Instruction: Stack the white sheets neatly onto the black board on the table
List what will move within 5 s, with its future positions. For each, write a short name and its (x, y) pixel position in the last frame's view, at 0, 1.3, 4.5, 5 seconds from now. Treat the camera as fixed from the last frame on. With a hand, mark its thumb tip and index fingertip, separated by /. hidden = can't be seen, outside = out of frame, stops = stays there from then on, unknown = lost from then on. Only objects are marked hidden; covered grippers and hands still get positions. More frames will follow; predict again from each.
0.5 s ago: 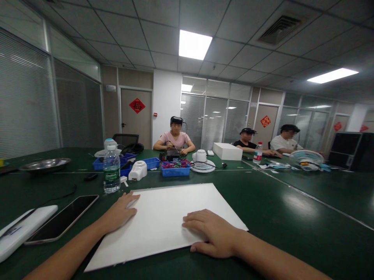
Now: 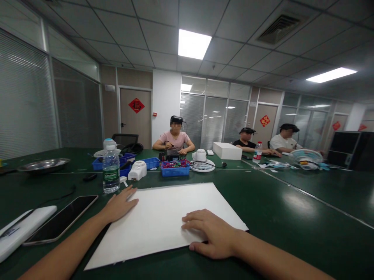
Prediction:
opaque white sheet: (169, 218) (166, 218) hidden (229, 166)
left hand: (136, 199)/(135, 189) (137, 198)/(136, 191) (145, 191)/(141, 200) (130, 179)/(130, 190)
right hand: (193, 254)/(181, 229) (188, 248)/(178, 233) unknown

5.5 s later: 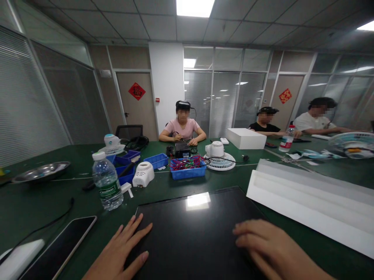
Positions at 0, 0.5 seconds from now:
black board: (196, 237) (206, 233)
left hand: (145, 252)/(150, 227) (149, 233)/(150, 220)

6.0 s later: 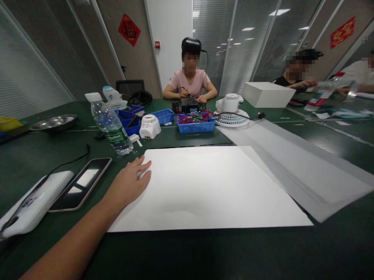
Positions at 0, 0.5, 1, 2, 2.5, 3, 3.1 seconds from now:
translucent white sheet: (280, 167) (280, 167) (280, 167) hidden hidden (221, 189) (219, 190)
left hand: (147, 172)/(148, 162) (146, 173)/(147, 164) (146, 173)/(144, 163) (135, 175)/(138, 163) (133, 171)/(134, 157) (134, 169)/(136, 161) (140, 174)/(136, 160)

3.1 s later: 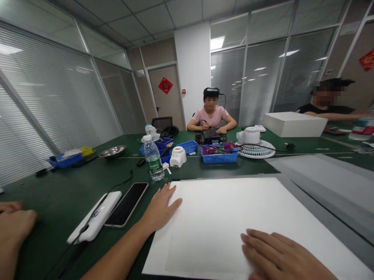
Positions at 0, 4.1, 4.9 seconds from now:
translucent white sheet: (333, 179) (333, 179) (365, 202)
right hand: (252, 277)/(243, 250) (325, 196)/(315, 188) (316, 199)/(315, 203)

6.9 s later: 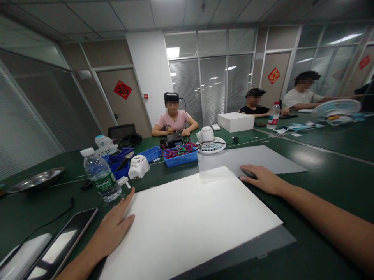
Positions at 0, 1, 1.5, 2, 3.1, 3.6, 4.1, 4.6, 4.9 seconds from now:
black board: hidden hidden hidden hidden (201, 232) (257, 215) (333, 192) (325, 166) (221, 242)
opaque white sheet: (190, 218) (190, 218) (190, 218) (190, 218) (192, 200) (244, 174) (304, 143) (329, 161) outside
translucent white sheet: (248, 162) (217, 213) (186, 215) (185, 213) (187, 199) hidden hidden hidden hidden
left hand: (132, 211)/(132, 192) (137, 210)/(134, 198) (132, 210)/(131, 196) (133, 209)/(133, 197) (137, 219)/(140, 199) (133, 217)/(134, 196) (132, 218)/(135, 201) (131, 217)/(134, 201) (125, 206)/(132, 199)
right hand: (242, 178)/(239, 166) (218, 276)/(198, 241) (222, 267)/(201, 235) (219, 268)/(200, 235) (234, 222)/(217, 219) unknown

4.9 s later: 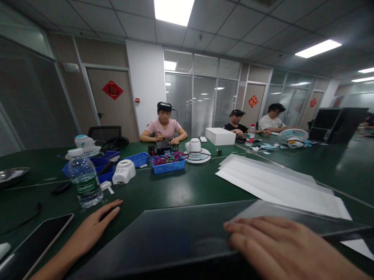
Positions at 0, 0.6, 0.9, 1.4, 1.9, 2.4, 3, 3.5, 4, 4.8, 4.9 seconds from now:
black board: (202, 237) (166, 221) stops
opaque white sheet: (280, 194) (275, 196) (277, 187) (291, 185) (193, 206) (173, 211) (169, 212) stops
translucent white sheet: hidden hidden hidden hidden (254, 181) (255, 183) (262, 182) (159, 203) (164, 207) (170, 212) (170, 212)
left hand: (117, 207)/(121, 201) (114, 219)/(122, 206) (116, 219)/(123, 205) (120, 210)/(117, 203) (131, 217)/(129, 202) (124, 217)/(127, 205) (123, 214)/(123, 203) (117, 213)/(120, 201) unknown
right hand: (247, 254)/(226, 239) (219, 179)/(219, 173) (231, 173)/(233, 178) (251, 159)/(253, 161) (173, 272)/(162, 261) (230, 180)/(230, 174) (244, 178)/(248, 178) (192, 235)/(179, 221) unknown

